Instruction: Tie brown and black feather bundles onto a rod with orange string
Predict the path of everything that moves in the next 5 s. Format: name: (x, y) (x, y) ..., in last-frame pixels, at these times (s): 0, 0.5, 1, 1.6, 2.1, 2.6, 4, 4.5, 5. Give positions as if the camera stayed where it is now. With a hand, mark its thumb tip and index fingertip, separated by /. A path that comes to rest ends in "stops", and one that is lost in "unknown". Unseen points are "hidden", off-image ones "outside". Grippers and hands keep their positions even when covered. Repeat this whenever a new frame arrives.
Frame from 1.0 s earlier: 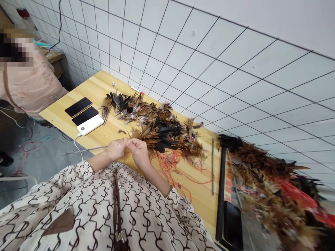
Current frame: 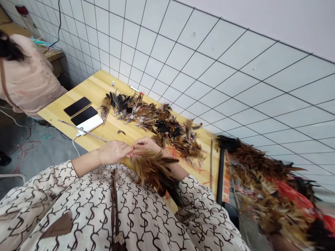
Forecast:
brown and black feather duster on a rod: (148, 166) (132, 117) (137, 121) (143, 124) (143, 132) (135, 120) (141, 130) (144, 135) (148, 123)
long orange string: (132, 151) (130, 144) (128, 145) (131, 144) (128, 146) (124, 144) (126, 150) (126, 147) (129, 143)
left hand: (129, 155)/(129, 152) (125, 129)/(120, 136) (128, 135)/(123, 140) (131, 140)/(126, 143) (127, 145)/(127, 147) (123, 135)/(121, 137) (123, 138)/(124, 136) (125, 141)/(126, 141) (130, 133)/(129, 135)
right hand: (131, 147)/(133, 151) (132, 148)/(129, 154) (129, 137)/(123, 143) (134, 135)/(131, 143) (122, 141)/(125, 149) (122, 140)/(123, 147) (122, 137)/(121, 138) (127, 141)/(121, 139) (129, 131)/(126, 141)

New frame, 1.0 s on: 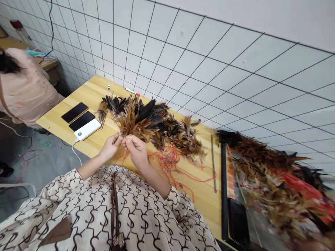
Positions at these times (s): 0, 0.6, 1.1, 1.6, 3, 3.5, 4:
brown and black feather duster on a rod: (133, 123) (140, 124) (141, 133) (132, 121) (139, 131) (142, 136) (145, 124)
left hand: (125, 137)/(121, 142) (129, 141)/(125, 145) (126, 147)/(126, 149) (121, 137)/(120, 140) (121, 141)/(123, 139) (124, 143)/(125, 143) (127, 135)/(128, 137)
right hand: (126, 138)/(121, 145) (131, 136)/(128, 145) (119, 143)/(124, 151) (119, 142)/(121, 150) (120, 140)/(120, 141) (125, 142)/(119, 141) (126, 133)/(125, 143)

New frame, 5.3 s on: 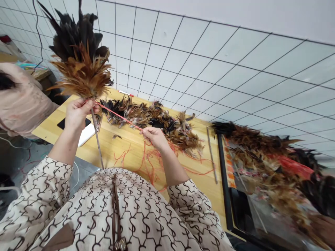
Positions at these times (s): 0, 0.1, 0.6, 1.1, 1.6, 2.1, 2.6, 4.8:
brown and black feather duster on a rod: (85, 73) (86, 72) (103, 70) (102, 70) (104, 68) (104, 68) (76, 63) (32, 97)
long orange string: (126, 120) (125, 123) (117, 112) (119, 110) (118, 108) (124, 108) (120, 113) (119, 136)
left hand: (96, 98)/(94, 103) (96, 98)/(94, 103) (108, 100)/(106, 104) (108, 100)/(106, 104) (109, 97)/(107, 101) (108, 97)/(107, 101) (94, 87)/(93, 93) (52, 100)/(59, 107)
right hand: (140, 129)/(140, 135) (138, 134)/(139, 139) (116, 132)/(108, 135) (123, 124)/(126, 128) (122, 125)/(116, 129) (124, 123)/(125, 124) (119, 130)/(121, 133) (139, 135)/(135, 141)

